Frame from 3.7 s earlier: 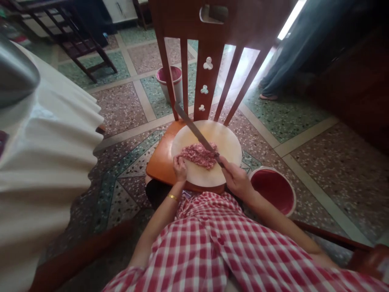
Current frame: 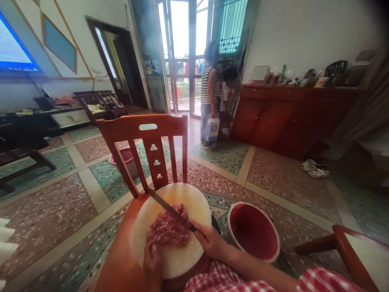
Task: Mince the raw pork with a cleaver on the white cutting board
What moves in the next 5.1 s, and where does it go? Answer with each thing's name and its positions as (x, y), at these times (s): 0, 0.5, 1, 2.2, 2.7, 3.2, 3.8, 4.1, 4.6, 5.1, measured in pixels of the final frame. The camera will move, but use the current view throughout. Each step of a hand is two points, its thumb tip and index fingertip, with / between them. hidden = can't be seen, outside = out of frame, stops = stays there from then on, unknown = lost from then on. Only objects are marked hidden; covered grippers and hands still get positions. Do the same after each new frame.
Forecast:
steel cleaver with black handle: (173, 212) (178, 219) (182, 226) (175, 208) (179, 226) (181, 225) (177, 207) (178, 214) (175, 203) (181, 217)

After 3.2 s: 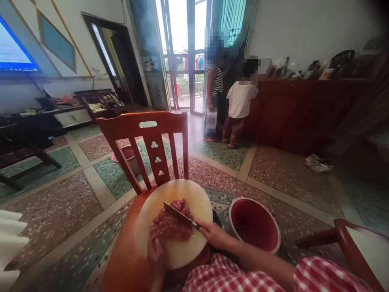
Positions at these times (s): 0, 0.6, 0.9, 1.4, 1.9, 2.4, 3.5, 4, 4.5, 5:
steel cleaver with black handle: (182, 217) (178, 200) (178, 206) (176, 196) (182, 209) (201, 201) (174, 217) (174, 220) (168, 216) (165, 202)
right hand: (199, 227)/(192, 220) (199, 224)/(193, 211) (198, 222)/(192, 213) (198, 219)/(192, 206) (199, 222)/(194, 212) (215, 213)/(214, 207) (191, 231)/(185, 219) (192, 233)/(185, 223) (191, 232)/(185, 222) (192, 229)/(185, 216)

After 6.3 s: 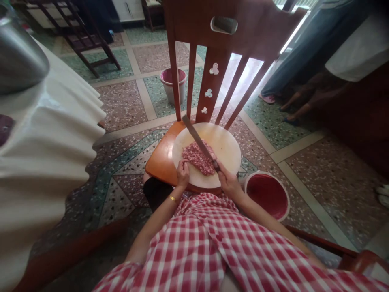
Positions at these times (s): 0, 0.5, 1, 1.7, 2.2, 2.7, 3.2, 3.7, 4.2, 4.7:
steel cleaver with black handle: (202, 145) (202, 158) (207, 161) (206, 160) (204, 160) (204, 159) (204, 160) (199, 161) (205, 158) (201, 151)
left hand: (185, 164)/(188, 162) (187, 165)/(189, 163) (159, 147)/(162, 145) (177, 141)/(179, 141) (171, 152)/(173, 150) (165, 144)/(165, 145) (191, 160)/(193, 158) (180, 163)/(182, 163) (184, 160)/(186, 159) (186, 162)/(188, 159)
right hand: (218, 174)/(216, 163) (220, 176)/(215, 167) (222, 178)/(218, 171) (221, 179)/(217, 172) (217, 179)/(215, 170) (218, 179)/(215, 173) (218, 180)/(215, 172) (214, 179)/(210, 168) (219, 177)/(215, 166) (219, 177)/(215, 165)

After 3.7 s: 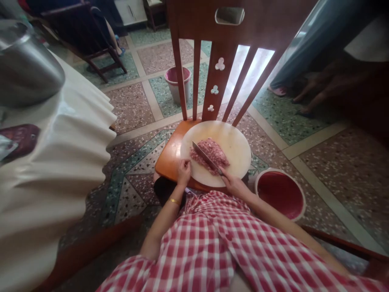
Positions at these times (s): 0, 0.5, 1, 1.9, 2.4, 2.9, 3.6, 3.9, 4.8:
steel cleaver with black handle: (208, 159) (213, 157) (209, 150) (211, 151) (244, 167) (221, 143) (210, 151) (209, 134) (209, 154)
left hand: (189, 162)/(190, 162) (192, 159)/(194, 157) (195, 160)/(196, 158) stops
right hand: (223, 178)/(219, 167) (229, 176)/(224, 164) (229, 176)/(224, 163) (230, 175)/(226, 163) (256, 191)/(255, 183) (230, 166)/(230, 158) (224, 168)/(221, 158) (228, 166)/(224, 153) (226, 172)/(222, 161)

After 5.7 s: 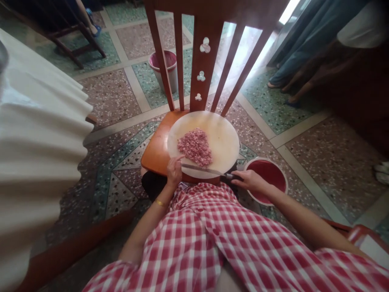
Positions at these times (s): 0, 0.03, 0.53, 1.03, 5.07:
steel cleaver with black handle: (205, 170) (206, 170) (204, 153) (202, 143) (209, 149)
left hand: (178, 161)/(183, 157) (180, 162)/(185, 159) (180, 155)/(184, 155) (176, 129)/(179, 128) (200, 132)/(200, 129)
right hand: (232, 180)/(229, 175) (233, 179)/(230, 175) (226, 155)/(224, 151) (219, 152)/(218, 150) unknown

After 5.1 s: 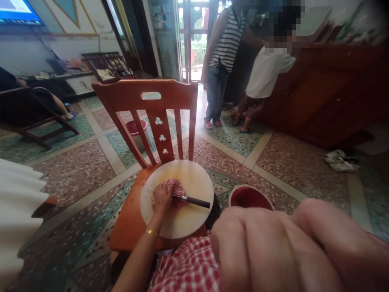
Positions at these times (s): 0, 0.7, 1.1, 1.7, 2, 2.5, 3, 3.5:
steel cleaver with black handle: (185, 198) (183, 200) (175, 188) (170, 177) (173, 192) (167, 181) (170, 180) (176, 193)
left hand: (171, 185)/(171, 181) (171, 188)/(170, 182) (142, 207)/(144, 201) (150, 211)/(154, 207) stops

